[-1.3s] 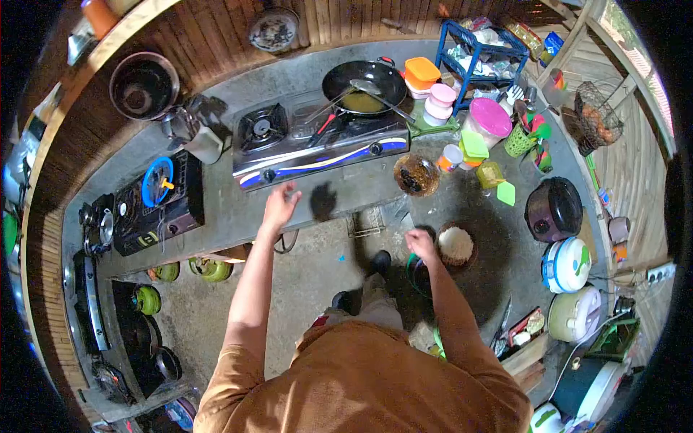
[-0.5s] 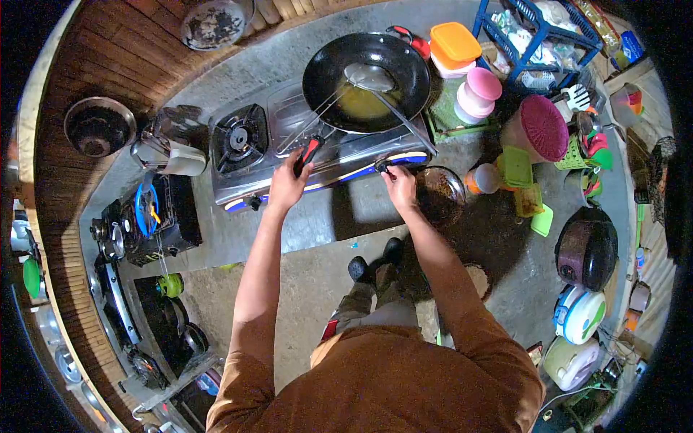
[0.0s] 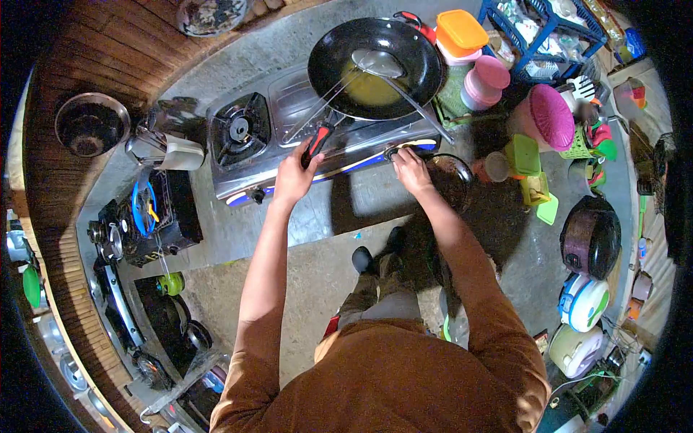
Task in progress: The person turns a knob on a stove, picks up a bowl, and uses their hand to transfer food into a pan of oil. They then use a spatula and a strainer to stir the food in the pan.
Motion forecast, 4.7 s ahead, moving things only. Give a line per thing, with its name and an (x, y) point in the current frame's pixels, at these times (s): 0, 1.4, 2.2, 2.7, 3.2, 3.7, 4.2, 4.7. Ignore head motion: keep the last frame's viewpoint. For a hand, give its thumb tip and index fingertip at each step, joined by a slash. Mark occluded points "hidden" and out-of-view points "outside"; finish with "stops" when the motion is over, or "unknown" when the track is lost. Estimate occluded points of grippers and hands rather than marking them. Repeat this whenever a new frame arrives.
brown glass bowl of chopped white food: (484, 269) (484, 269) (472, 270) (467, 259) (483, 261) (495, 247) (418, 132) (387, 109)
black wok with red handles: (375, 69) (374, 68) (367, 55) stops
left hand: (322, 157)/(309, 140) (322, 157)/(308, 141) (401, 261)/(400, 249) (448, 270)/(445, 256) (469, 292)/(472, 274) (471, 345)/(475, 297) (390, 229)/(368, 157) (349, 177)/(333, 116)
right hand: (396, 162)/(396, 159) (394, 164)/(397, 155) (477, 295)/(483, 292) (485, 290)/(497, 284) (509, 300)/(518, 288) (562, 307)/(572, 291) (491, 185)/(492, 169) (390, 137)/(381, 85)

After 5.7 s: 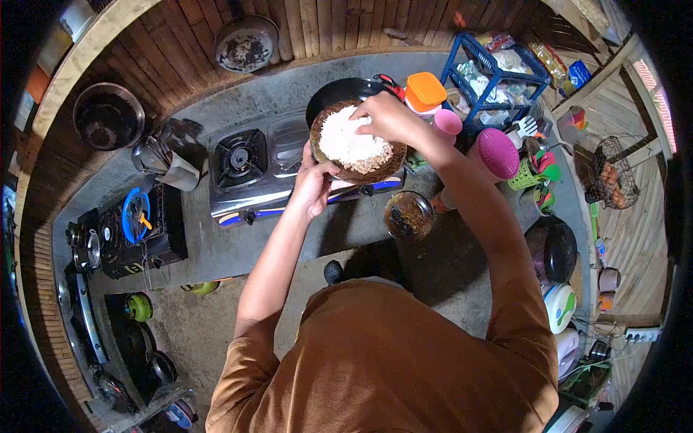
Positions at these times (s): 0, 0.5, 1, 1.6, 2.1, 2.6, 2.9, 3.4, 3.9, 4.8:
brown glass bowl of chopped white food: (357, 142) (342, 139) (288, 136) (294, 144) (380, 190) (442, 288) (439, 290) (444, 285) (438, 289) (438, 289)
handful of chopped white food: hidden (354, 118) (361, 108) (352, 122) (345, 132) stops
left hand: (336, 169)/(323, 135) (321, 167)/(308, 135) (271, 168)/(257, 142) (273, 177)/(260, 147) (351, 217)/(346, 176) (420, 295)/(416, 274) (419, 298)/(420, 286) (422, 292)/(419, 274) (357, 264)/(362, 251) (304, 155)/(303, 142)
right hand: (361, 130)/(353, 118) (346, 122)/(344, 112) (356, 109)/(357, 103) (365, 116)/(363, 116) (429, 188)/(431, 178) (460, 303)/(463, 295) (452, 301)/(457, 296) (459, 296)/(461, 292) (462, 241)/(464, 239) (399, 159)/(397, 146)

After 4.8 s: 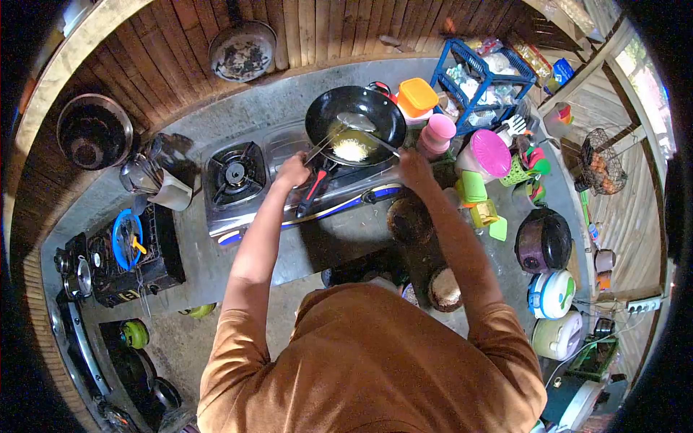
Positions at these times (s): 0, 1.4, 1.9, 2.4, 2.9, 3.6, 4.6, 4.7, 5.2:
metal spatula: (381, 143) (394, 129) (404, 127) (402, 128) (396, 134) (392, 133) (393, 131) (384, 139) (388, 137)
wire mesh strainer: (353, 122) (350, 99) (361, 100) (359, 98) (350, 82) (345, 87) stops
left hand: (307, 166)/(304, 153) (286, 149)/(282, 154) (292, 145)/(285, 148) (291, 140)/(284, 143) (292, 142)/(287, 147) (298, 150)/(295, 154) (296, 153)/(292, 157) stops
right hand: (403, 165)/(399, 152) (419, 164)/(415, 147) (431, 157)/(426, 142) (430, 154)/(426, 137) (418, 164)/(416, 148) (403, 172)/(401, 151) (401, 178)/(406, 157) (397, 179)/(398, 159) (400, 186)/(403, 164)

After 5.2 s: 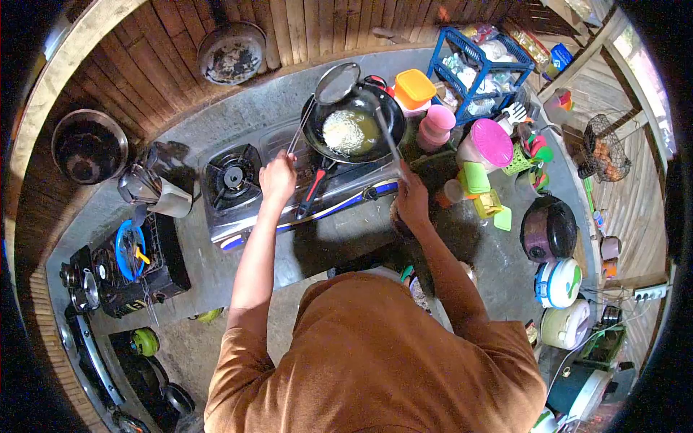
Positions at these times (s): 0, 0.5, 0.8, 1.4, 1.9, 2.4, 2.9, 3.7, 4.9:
metal spatula: (386, 132) (430, 128) (409, 137) (470, 197) (442, 219) (432, 205) (397, 171) (381, 156) (397, 119)
wire mesh strainer: (337, 84) (339, 64) (360, 105) (426, 202) (403, 222) (399, 214) stops
left hand: (291, 155)/(288, 161) (287, 144)/(282, 148) (309, 160)/(297, 163) (359, 252)/(349, 245) (350, 254)/(342, 248) (346, 242)/(340, 234) (343, 224)/(338, 213) (322, 185)/(315, 195) (319, 184)/(309, 188)
right hand: (401, 182)/(403, 160) (428, 182)/(434, 164) (430, 182)/(427, 162) (470, 242)/(476, 226) (446, 255)/(450, 241) (437, 250)/(441, 234) (427, 201)/(423, 186) (413, 174)/(404, 160) (409, 137)/(409, 131)

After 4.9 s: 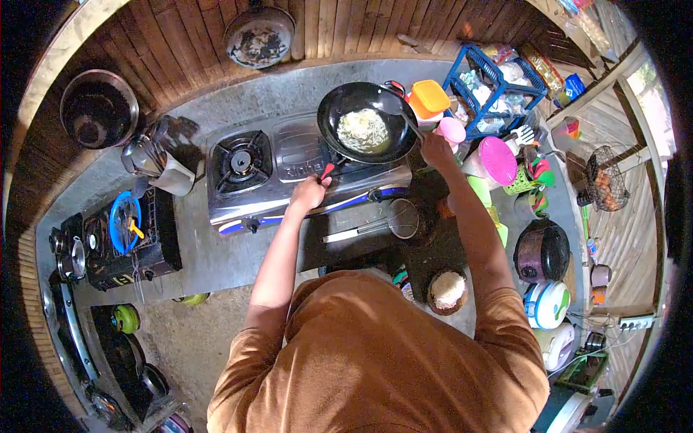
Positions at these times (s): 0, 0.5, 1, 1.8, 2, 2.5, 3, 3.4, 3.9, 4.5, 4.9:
metal spatula: (412, 126) (392, 128) (383, 136) (400, 123) (413, 119) (395, 128) (368, 136) (402, 154) (404, 127) (392, 136) (409, 140)
right hand: (421, 144)/(422, 138) (414, 151)/(413, 143) (409, 151)/(406, 146) (421, 149)/(423, 141) (430, 142)/(433, 136) (418, 152)/(417, 142) (390, 165)/(385, 149) (443, 180)/(430, 163) (430, 156)/(426, 141) (419, 156)/(419, 150) (433, 160)/(436, 154)

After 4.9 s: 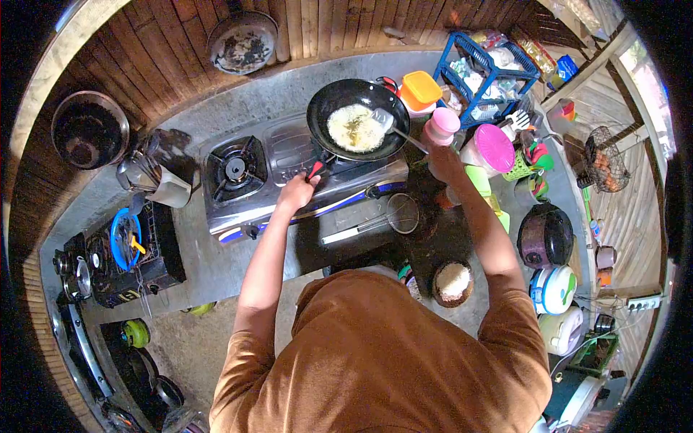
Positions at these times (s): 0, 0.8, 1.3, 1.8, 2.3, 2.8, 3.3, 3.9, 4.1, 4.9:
metal spatula: (403, 134) (395, 142) (408, 114) (402, 127) (396, 121) (398, 130) (400, 129) (405, 126) (390, 141) (405, 130)
right hand: (429, 153)/(431, 146) (423, 155)/(420, 140) (432, 136)/(430, 122) (429, 139)/(432, 134) (423, 140)/(423, 128) (422, 143)/(424, 135) (420, 146)/(424, 140) (426, 145)/(429, 137) (415, 158)/(418, 151) (414, 153)/(416, 150)

